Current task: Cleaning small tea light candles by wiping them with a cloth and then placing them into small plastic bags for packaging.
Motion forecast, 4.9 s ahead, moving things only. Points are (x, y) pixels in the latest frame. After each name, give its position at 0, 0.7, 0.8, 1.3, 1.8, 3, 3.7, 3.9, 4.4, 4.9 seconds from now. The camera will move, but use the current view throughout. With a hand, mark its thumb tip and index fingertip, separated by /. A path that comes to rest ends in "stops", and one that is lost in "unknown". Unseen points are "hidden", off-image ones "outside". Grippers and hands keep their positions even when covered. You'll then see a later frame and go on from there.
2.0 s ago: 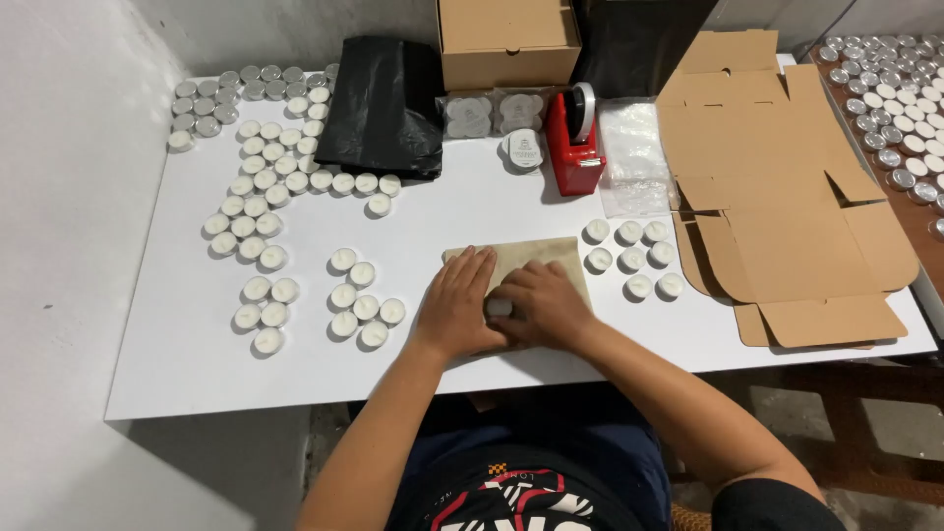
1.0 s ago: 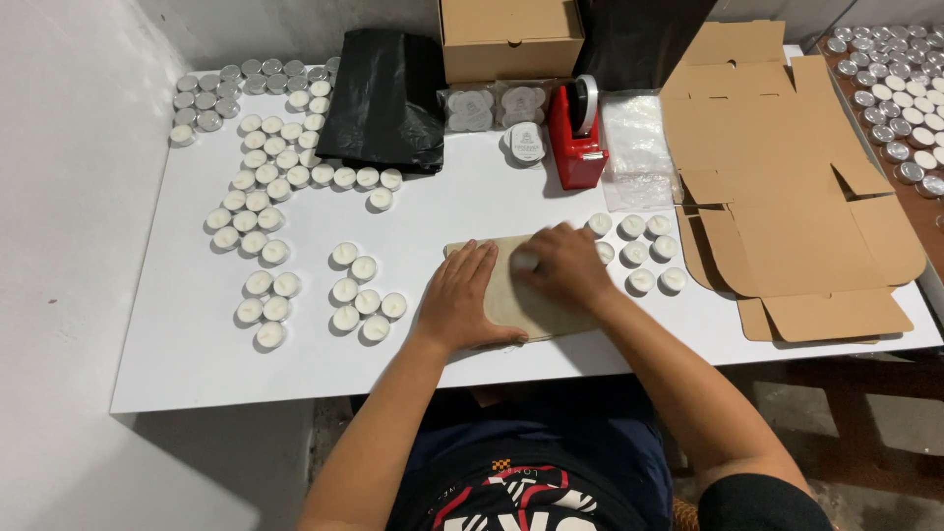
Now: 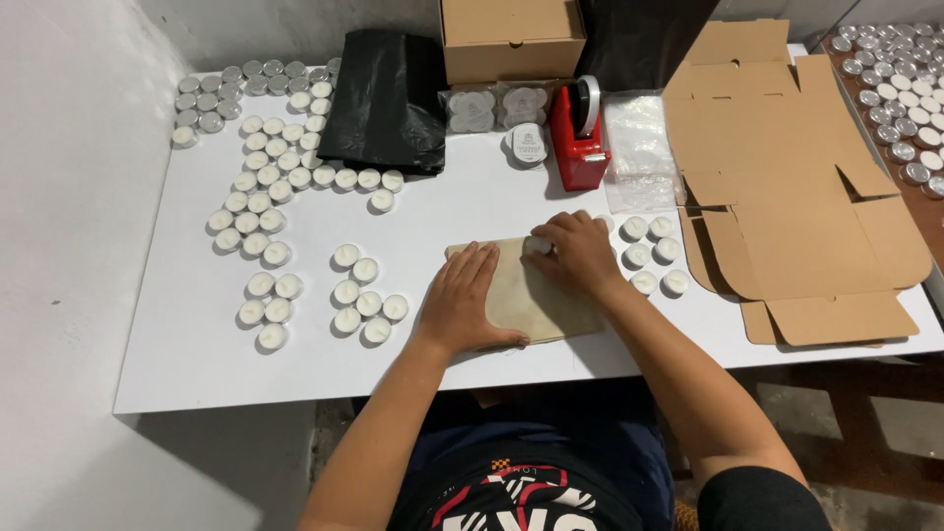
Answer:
white tea light candle: (538, 246) (514, 274) (499, 303) (522, 264) (528, 254) (520, 262) (525, 254) (516, 265) (597, 279) (606, 283)
right hand: (532, 255)/(536, 236) (505, 287)/(511, 265) (492, 319)/(493, 291) (518, 278)/(518, 253) (522, 265)/(526, 245) (512, 275)/(517, 252) (522, 265)/(523, 244) (513, 275)/(517, 254) (594, 292)/(600, 271) (604, 293)/(609, 278)

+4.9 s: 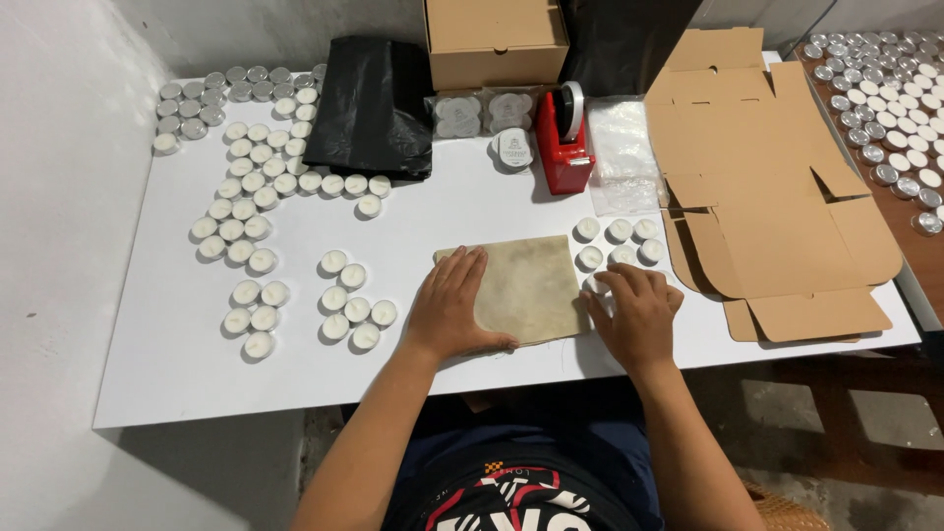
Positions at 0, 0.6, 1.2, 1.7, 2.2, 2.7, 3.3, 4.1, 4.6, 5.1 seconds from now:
white tea light candle: (333, 263) (333, 263) (334, 252) (500, 281) (502, 280) (502, 277) (495, 288) (493, 292) (514, 255) (498, 279)
right hand: (594, 294)/(599, 279) (508, 304)/(509, 290) (507, 303)/(508, 290) (513, 302)/(513, 283) (501, 295)/(496, 265) (506, 294)/(496, 266) (502, 306)/(490, 277) (495, 312)/(487, 283) (515, 269)/(512, 245) (510, 304)/(482, 267)

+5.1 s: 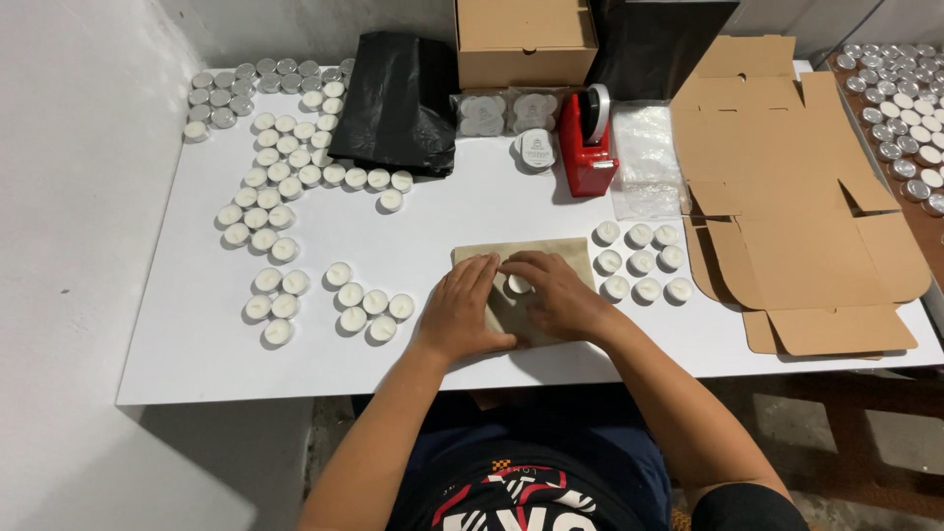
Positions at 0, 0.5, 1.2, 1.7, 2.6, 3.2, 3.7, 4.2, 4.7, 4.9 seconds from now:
white tea light candle: (519, 282) (546, 261) (524, 280) (523, 281) (532, 281) (535, 270) (526, 286) (529, 281) stops
right hand: (529, 307)/(503, 269) (548, 277)/(541, 252) (529, 292)/(514, 270) (524, 291)/(513, 271) (529, 301)/(516, 276) (544, 276)/(532, 261) (528, 294)/(516, 274) (530, 297)/(523, 272) (530, 287)/(530, 261) (524, 285)/(530, 261)

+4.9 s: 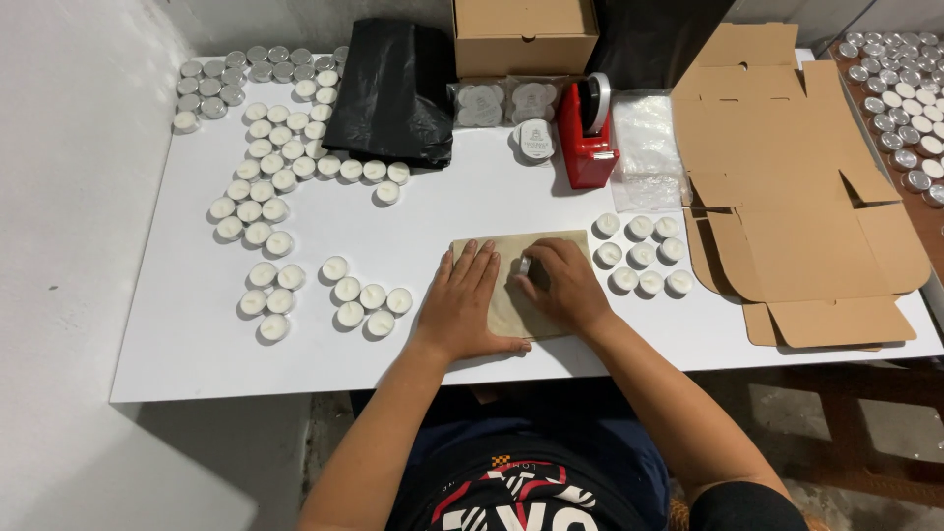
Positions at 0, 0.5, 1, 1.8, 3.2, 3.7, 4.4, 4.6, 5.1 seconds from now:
white tea light candle: (525, 265) (530, 266) (528, 265) (523, 263) (686, 307) stops
white tea light candle: (398, 301) (398, 301) (398, 301) (398, 301) hidden (406, 289) (508, 292) (514, 284) (512, 282)
left hand: (532, 349)/(497, 257) (532, 349)/(498, 257) (532, 349)/(498, 258) (531, 349)/(498, 258) (464, 304)/(458, 267) (409, 304)/(413, 274) (510, 330)/(500, 264) (517, 331)/(497, 260) (517, 335)/(495, 257)
right hand: (520, 277)/(527, 252) (520, 279)/(521, 255) (528, 272)/(522, 257) (516, 278)/(515, 253) (556, 318)/(565, 290) (549, 317)/(555, 292) (506, 307)/(501, 282) (515, 300)/(509, 273) (513, 301)/(506, 273)

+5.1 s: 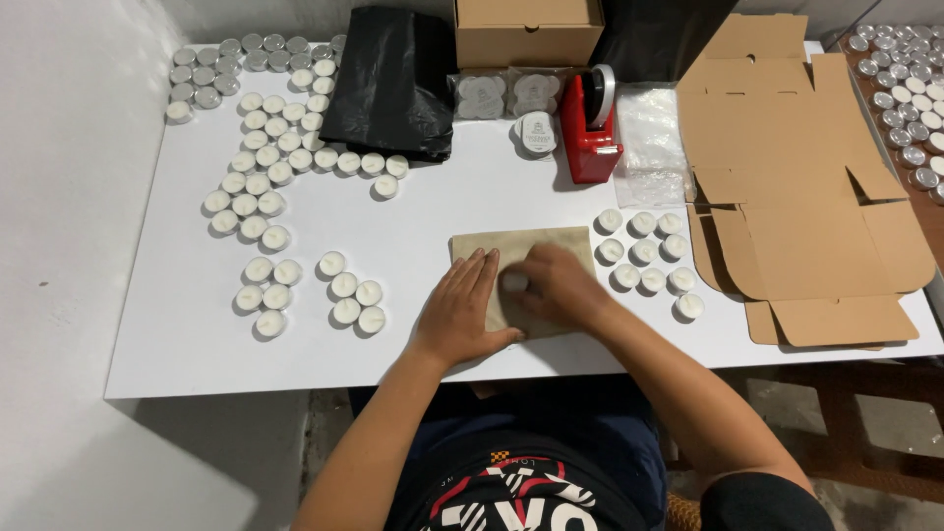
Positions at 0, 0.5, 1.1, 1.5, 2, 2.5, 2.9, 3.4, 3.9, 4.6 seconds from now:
white tea light candle: (513, 280) (511, 281) (529, 249) (506, 294) (533, 252) (499, 307) (516, 276) (505, 295) (525, 258) (526, 258)
right hand: (514, 298)/(508, 270) (511, 297)/(502, 269) (527, 262)/(528, 237) (500, 311)/(504, 287) (530, 265)/(530, 244) (500, 324)/(493, 298) (514, 291)/(511, 269) (498, 311)/(497, 285) (523, 272)/(526, 250) (525, 272)/(523, 246)

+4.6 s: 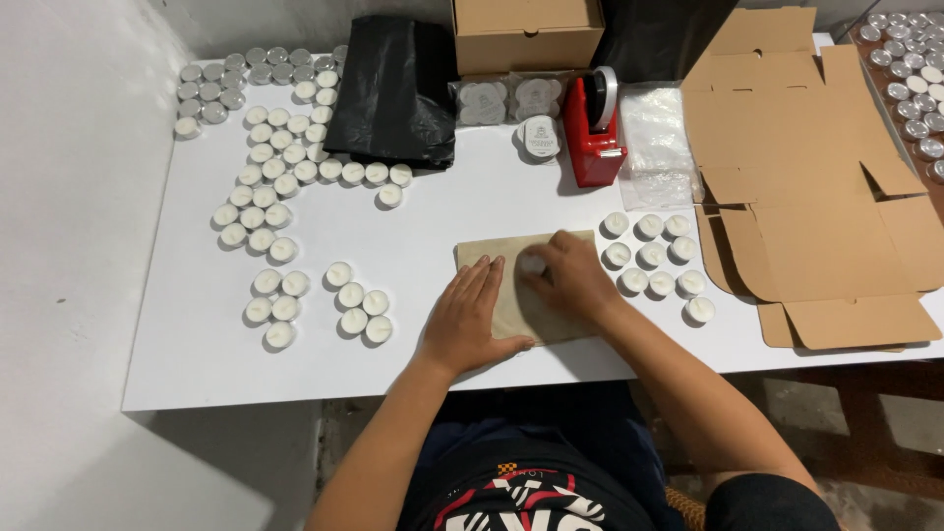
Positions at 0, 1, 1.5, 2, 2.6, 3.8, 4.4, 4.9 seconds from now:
white tea light candle: (531, 264) (510, 298) (533, 272) (512, 310) (507, 306) (515, 296) (525, 286) (533, 276)
left hand: (528, 345)/(499, 261) (513, 342)/(501, 260) (524, 344)/(500, 261) (503, 337)/(498, 261) (511, 341)/(498, 260) (516, 343)/(501, 261) (526, 344)/(499, 262) (526, 346)/(497, 262)
right hand: (530, 278)/(528, 252) (508, 313)/(500, 288) (529, 282)/(529, 264) (509, 327)/(507, 303) (513, 317)/(499, 295) (517, 309)/(510, 286) (526, 298)/(520, 274) (534, 288)/(538, 274)

